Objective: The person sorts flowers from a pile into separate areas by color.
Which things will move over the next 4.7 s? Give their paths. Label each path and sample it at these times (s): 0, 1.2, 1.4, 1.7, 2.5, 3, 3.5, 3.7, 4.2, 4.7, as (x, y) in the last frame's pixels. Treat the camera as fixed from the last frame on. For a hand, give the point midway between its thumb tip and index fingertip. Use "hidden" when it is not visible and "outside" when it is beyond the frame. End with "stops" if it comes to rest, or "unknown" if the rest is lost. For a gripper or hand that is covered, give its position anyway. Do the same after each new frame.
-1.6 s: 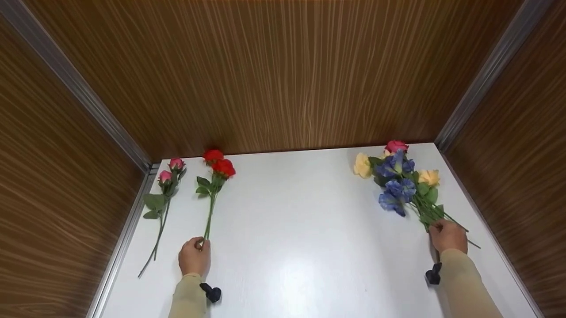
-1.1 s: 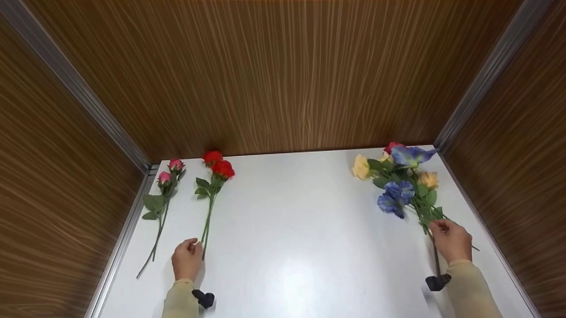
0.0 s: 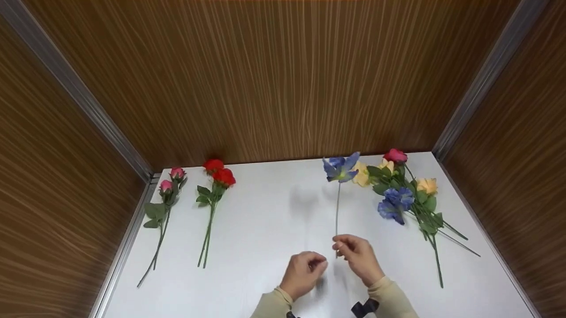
blue flower: (339, 194) (270, 189) (265, 192) (266, 193) stops
blue flower: (410, 214) (410, 214) (410, 214) (410, 214) (410, 214) (410, 214) (410, 214) (410, 214) (409, 216) (420, 198)
left hand: (331, 259) (278, 232) (273, 230) stops
right hand: (340, 239) (425, 247) (437, 248) (439, 244) (440, 245) (442, 244) (440, 243) (443, 236) (438, 228) (436, 220)

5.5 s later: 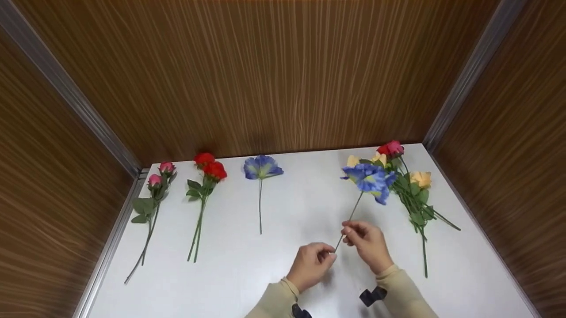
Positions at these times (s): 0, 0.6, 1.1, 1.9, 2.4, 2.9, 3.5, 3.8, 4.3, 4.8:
blue flower: (361, 195) (329, 190) (260, 175) (259, 183) (255, 187) stops
pink rose: (407, 170) (407, 170) (407, 170) (407, 170) (407, 170) (407, 170) (406, 173) (402, 175) (393, 170) (333, 186)
left hand: (339, 250) (324, 245) (271, 217) (266, 219) (266, 221) (267, 221) (267, 222) (267, 222) (284, 221) (339, 225)
right hand: (348, 224) (347, 225) (403, 211) (414, 214) (419, 208) (420, 210) (419, 209) (417, 207) (401, 205) (360, 230)

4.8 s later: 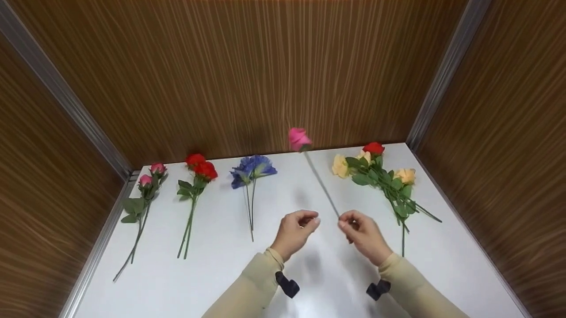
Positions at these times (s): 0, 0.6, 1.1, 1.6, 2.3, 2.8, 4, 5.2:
pink rose: (316, 173) (285, 188) (223, 170) (152, 192) (146, 204) (146, 199) (155, 210) (159, 211)
left hand: (324, 215) (322, 224) (246, 206) (169, 223) (139, 242) stops
right hand: (344, 219) (326, 238) (372, 222) (416, 217) (413, 216) (409, 217) (406, 221) (417, 209)

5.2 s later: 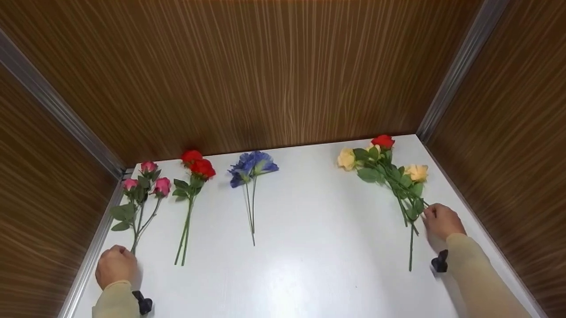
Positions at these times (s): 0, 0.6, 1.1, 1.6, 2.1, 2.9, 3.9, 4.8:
pale yellow rose: (377, 175) (368, 166) (322, 178) (312, 180) (303, 188) (305, 181) stops
left hand: (131, 249) (198, 212) (330, 234) (324, 234) (315, 231) (315, 233) (322, 227) (320, 229)
right hand: (430, 210) (412, 201) (337, 239) (349, 250) (418, 243) (427, 247) (439, 225) (446, 202)

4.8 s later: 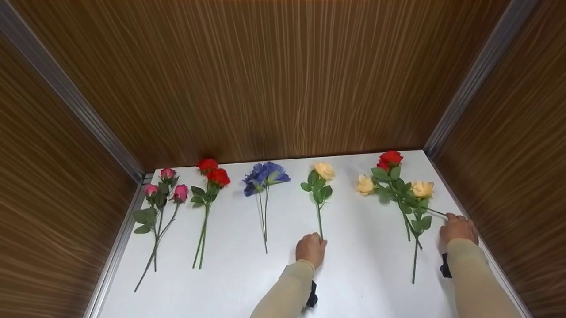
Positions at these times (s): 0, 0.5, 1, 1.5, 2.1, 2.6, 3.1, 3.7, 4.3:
pale yellow rose: (394, 194) (394, 194) (394, 192) (394, 176) (328, 191) (316, 191) (311, 195) stops
left hand: (329, 240) (329, 240) (326, 238) (336, 242) (337, 254) (325, 245) (323, 240) stops
right hand: (450, 219) (449, 216) (441, 223) (394, 225) (332, 241) (343, 236) (393, 226) (407, 219) (407, 221)

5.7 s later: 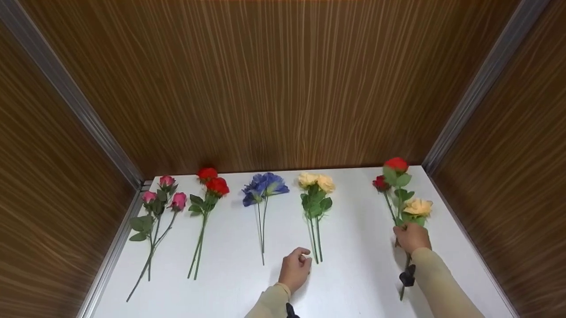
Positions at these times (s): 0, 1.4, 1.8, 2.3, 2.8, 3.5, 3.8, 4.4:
large red rose with leaves: (400, 194) (353, 200) (316, 193) (221, 185) (209, 197) stops
left hand: (315, 253) (344, 274) (306, 257) (218, 233) (201, 240) (203, 250) stops
right hand: (400, 229) (343, 258) (374, 254) (408, 257) (408, 257) (405, 238) (404, 234) (404, 239)

